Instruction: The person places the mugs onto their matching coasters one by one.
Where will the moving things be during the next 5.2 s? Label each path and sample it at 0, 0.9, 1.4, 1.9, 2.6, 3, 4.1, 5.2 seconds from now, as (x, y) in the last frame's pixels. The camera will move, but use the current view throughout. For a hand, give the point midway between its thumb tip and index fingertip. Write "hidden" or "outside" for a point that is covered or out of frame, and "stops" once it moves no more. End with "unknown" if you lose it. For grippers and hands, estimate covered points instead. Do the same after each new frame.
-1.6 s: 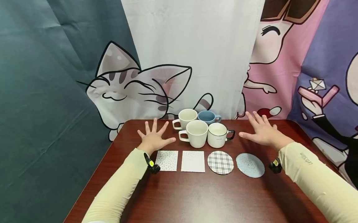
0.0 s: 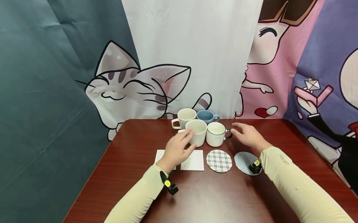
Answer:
white mug with black rim and handle: (216, 134) (216, 134) (216, 134) (218, 134) (219, 134) (219, 135) (223, 148) (221, 153)
left hand: (195, 139) (212, 170) stops
right hand: (232, 127) (229, 129) (229, 133) (228, 139) (223, 142) (225, 143) (230, 160) (232, 154)

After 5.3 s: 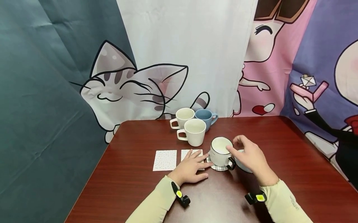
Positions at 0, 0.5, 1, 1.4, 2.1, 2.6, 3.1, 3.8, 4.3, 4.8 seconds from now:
right hand: (229, 147) (216, 146) (216, 145) (217, 144) (218, 145) (217, 145) (217, 145) (217, 146) (218, 144) (223, 124)

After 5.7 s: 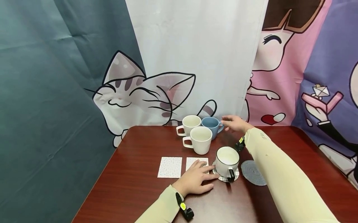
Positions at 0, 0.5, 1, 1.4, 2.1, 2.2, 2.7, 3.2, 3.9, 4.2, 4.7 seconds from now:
blue mug: (211, 126) (211, 126) (215, 126) (215, 126) (229, 120) (231, 120) (242, 120) (254, 122) (262, 135) (263, 144) (261, 158)
right hand: (222, 120) (219, 123) (222, 130) (221, 132) (233, 126) (236, 125) (247, 124) (257, 127) (270, 142) (272, 152) (272, 167)

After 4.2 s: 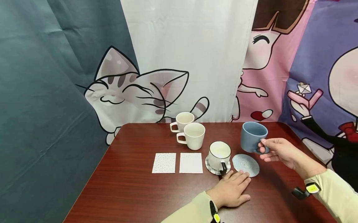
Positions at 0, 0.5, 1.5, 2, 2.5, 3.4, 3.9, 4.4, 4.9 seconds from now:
blue mug: (253, 137) (251, 150) (249, 156) stops
right hand: (261, 145) (261, 159) (256, 167) (254, 168) (254, 167) (255, 168) (254, 167) (253, 167) (259, 164)

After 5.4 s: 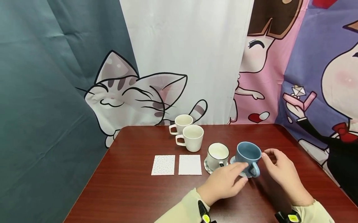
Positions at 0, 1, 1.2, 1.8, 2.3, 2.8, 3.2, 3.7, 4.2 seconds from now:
left hand: (248, 172) (189, 149) (182, 143) (179, 136) (179, 137) (182, 143) (187, 148) (189, 147) (182, 151)
right hand: (264, 154) (232, 146) (220, 149) (196, 163) (193, 172) (195, 176) stops

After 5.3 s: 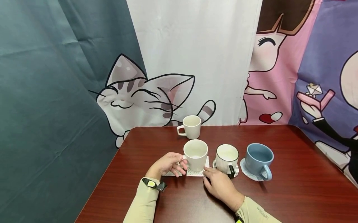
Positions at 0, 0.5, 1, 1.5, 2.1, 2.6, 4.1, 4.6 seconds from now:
left hand: (185, 163) (184, 157) (198, 147) (201, 148) (202, 147) stops

